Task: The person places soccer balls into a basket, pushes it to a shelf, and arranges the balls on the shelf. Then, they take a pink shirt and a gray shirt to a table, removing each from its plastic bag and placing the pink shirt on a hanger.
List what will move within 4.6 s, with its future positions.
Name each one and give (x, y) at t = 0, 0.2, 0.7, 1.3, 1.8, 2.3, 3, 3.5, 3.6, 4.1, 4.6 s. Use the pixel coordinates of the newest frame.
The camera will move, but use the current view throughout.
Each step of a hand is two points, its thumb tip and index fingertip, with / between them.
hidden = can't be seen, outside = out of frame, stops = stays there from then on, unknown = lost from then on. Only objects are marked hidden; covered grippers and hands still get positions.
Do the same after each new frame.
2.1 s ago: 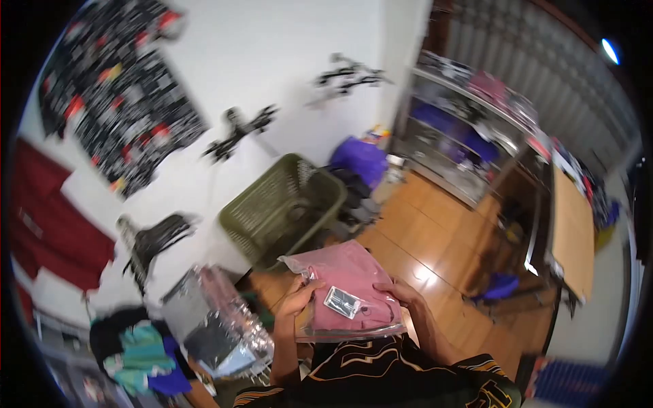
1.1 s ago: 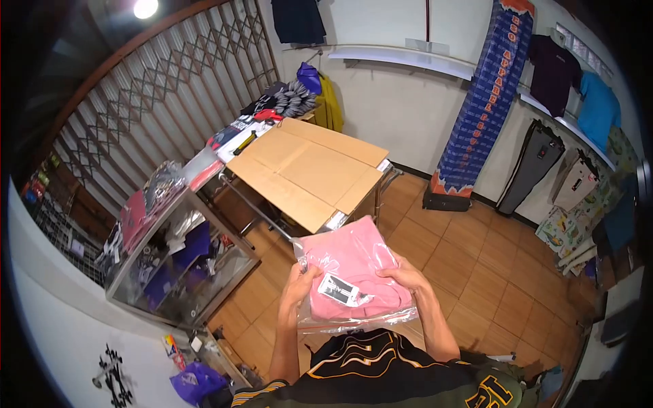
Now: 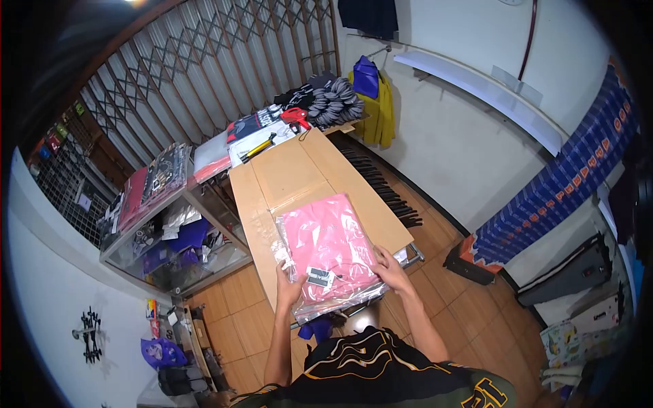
pink t-shirt: (329, 248) (327, 244) (312, 217) stops
clear plastic bag: (326, 253) (325, 249) (309, 223) stops
left hand: (305, 275)/(284, 260) (307, 272)/(291, 254) (298, 247)/(281, 235) (325, 254)/(316, 238) (353, 253)/(351, 243) (353, 251)/(350, 246) (350, 249)/(346, 242) (352, 251)/(352, 246) (353, 251)/(354, 246) (356, 246)/(352, 243) (347, 253)/(344, 246)
right hand: (371, 268)/(376, 246) (369, 267)/(366, 246) (358, 232)/(366, 229) (362, 246)/(361, 248) (359, 247)/(359, 249) (359, 249)/(358, 250) (358, 249)/(357, 251) (362, 247)/(361, 249) (362, 246)/(361, 248) (364, 245)/(364, 249) (356, 251)/(362, 249)

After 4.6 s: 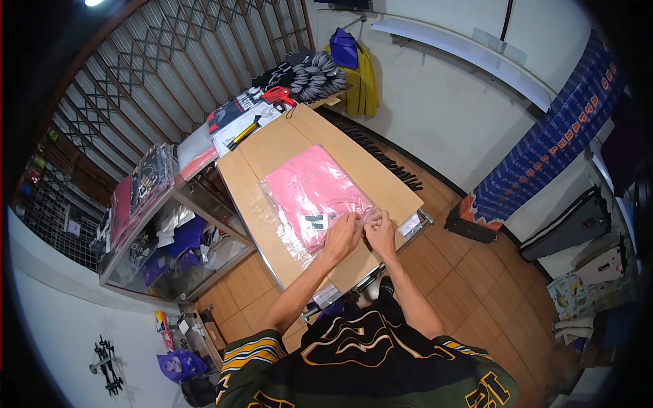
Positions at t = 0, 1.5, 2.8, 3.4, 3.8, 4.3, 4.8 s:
pink t-shirt: (315, 196) (315, 196) (315, 196) (316, 193) (328, 207) (336, 221) (334, 223)
left hand: (361, 225)/(357, 218) (298, 201)/(295, 188) (327, 221)/(329, 208) (283, 185)/(267, 178) (279, 183)/(265, 183) (264, 184)/(249, 183) (250, 161)/(252, 164)
right hand: (369, 221)/(375, 219) (363, 229)/(374, 215) (366, 232)/(374, 237) (343, 226)/(336, 216) (360, 238)/(355, 232) (355, 243)/(350, 233) (345, 255)/(343, 224)

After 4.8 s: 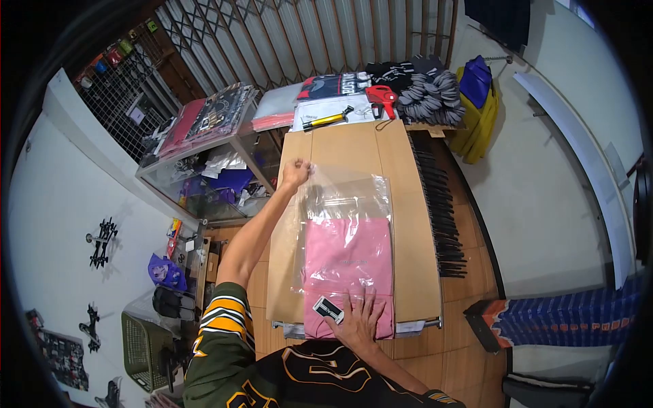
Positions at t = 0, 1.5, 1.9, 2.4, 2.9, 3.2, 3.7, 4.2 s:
pink t-shirt: (348, 275) (367, 277) stops
clear plastic bag: (345, 231) (172, 309) (165, 275) (179, 208) (208, 148) (225, 116) (266, 88) (278, 96)
left hand: (309, 161)/(309, 164) (125, 300)/(128, 300) (132, 257)/(134, 258) (151, 189)/(154, 191) (188, 131)/(191, 131) (211, 98)/(215, 98) (250, 64)/(252, 65) (265, 78)/(266, 79)
right hand: (327, 319)/(348, 290) (193, 295)/(196, 296) (190, 249)/(192, 251) (207, 181)/(207, 184) (234, 122)/(235, 126) (243, 92)/(247, 95) (291, 55)/(295, 54) (268, 100)/(276, 90)

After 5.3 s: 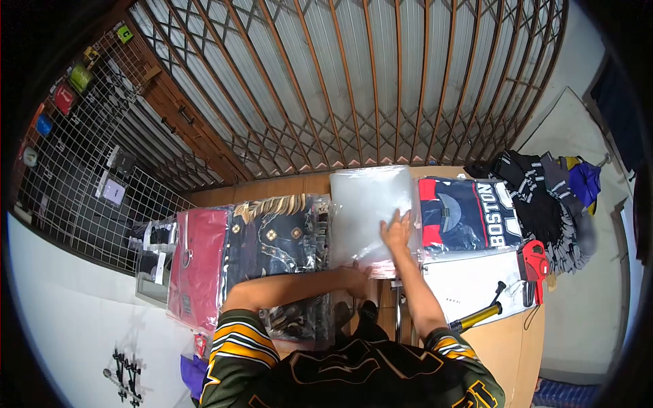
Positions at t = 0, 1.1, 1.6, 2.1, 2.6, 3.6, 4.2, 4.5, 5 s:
clear plastic bag: (372, 219) (377, 242) stops
left hand: (364, 301)/(369, 270) outside/(316, 400) outside outside outside outside outside outside outside
right hand: (382, 224)/(398, 208) outside outside outside outside outside outside outside outside

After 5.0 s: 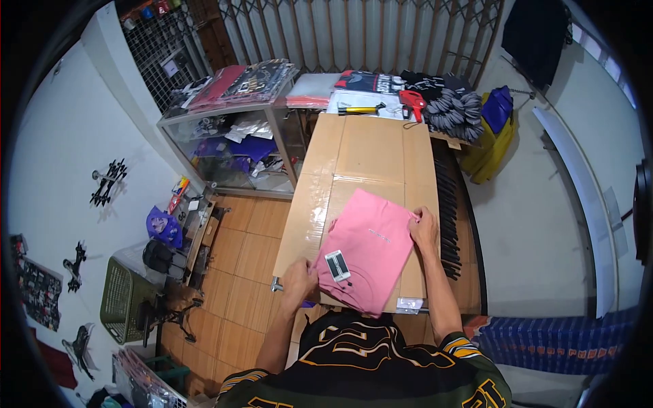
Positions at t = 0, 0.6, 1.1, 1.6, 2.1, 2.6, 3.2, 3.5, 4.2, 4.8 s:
pink t-shirt: (365, 250) (374, 235) (370, 234) (372, 235) (371, 235) (371, 236) (373, 232) (376, 244) (382, 365) (372, 375)
left hand: (313, 270)/(308, 268) (338, 195)/(336, 188) (352, 266)/(337, 247) (336, 231)/(335, 219) (351, 202)/(349, 178) (352, 191)/(351, 177) (340, 214)/(342, 208) (325, 282)/(325, 284) outside outside
right hand: (415, 219)/(417, 215) (419, 269)/(426, 265) (405, 230)/(410, 224) (397, 252)/(405, 245) (381, 260)/(389, 251) (410, 201)/(415, 192) (411, 237)/(419, 236) (426, 303)/(432, 304) outside unknown

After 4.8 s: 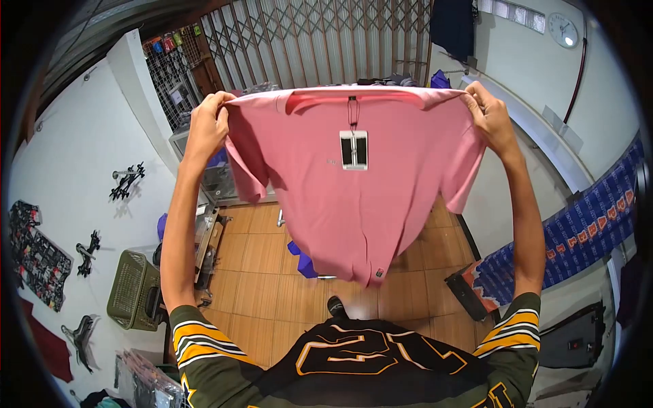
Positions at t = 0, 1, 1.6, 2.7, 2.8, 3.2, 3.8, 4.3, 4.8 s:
pink t-shirt: (352, 184) (339, 181) (338, 179) (338, 169) (337, 165) (340, 170) (342, 181) (344, 191) (343, 199)
left hand: (223, 105)/(231, 96) (255, 122)/(252, 123) (318, 164)/(310, 155) (318, 148)/(310, 137) (326, 163)/(318, 150) (286, 204)/(276, 203) (281, 211)/(281, 213) (305, 246)/(303, 243) (298, 271)/(296, 262)
right hand: (465, 93)/(471, 98) (415, 106)/(422, 110) (361, 157)/(367, 149) (352, 145)/(362, 134) (347, 161)/(358, 150) (397, 204)/(404, 202) (403, 204)/(404, 208) (386, 243)/(389, 237) (396, 262)/(396, 253)

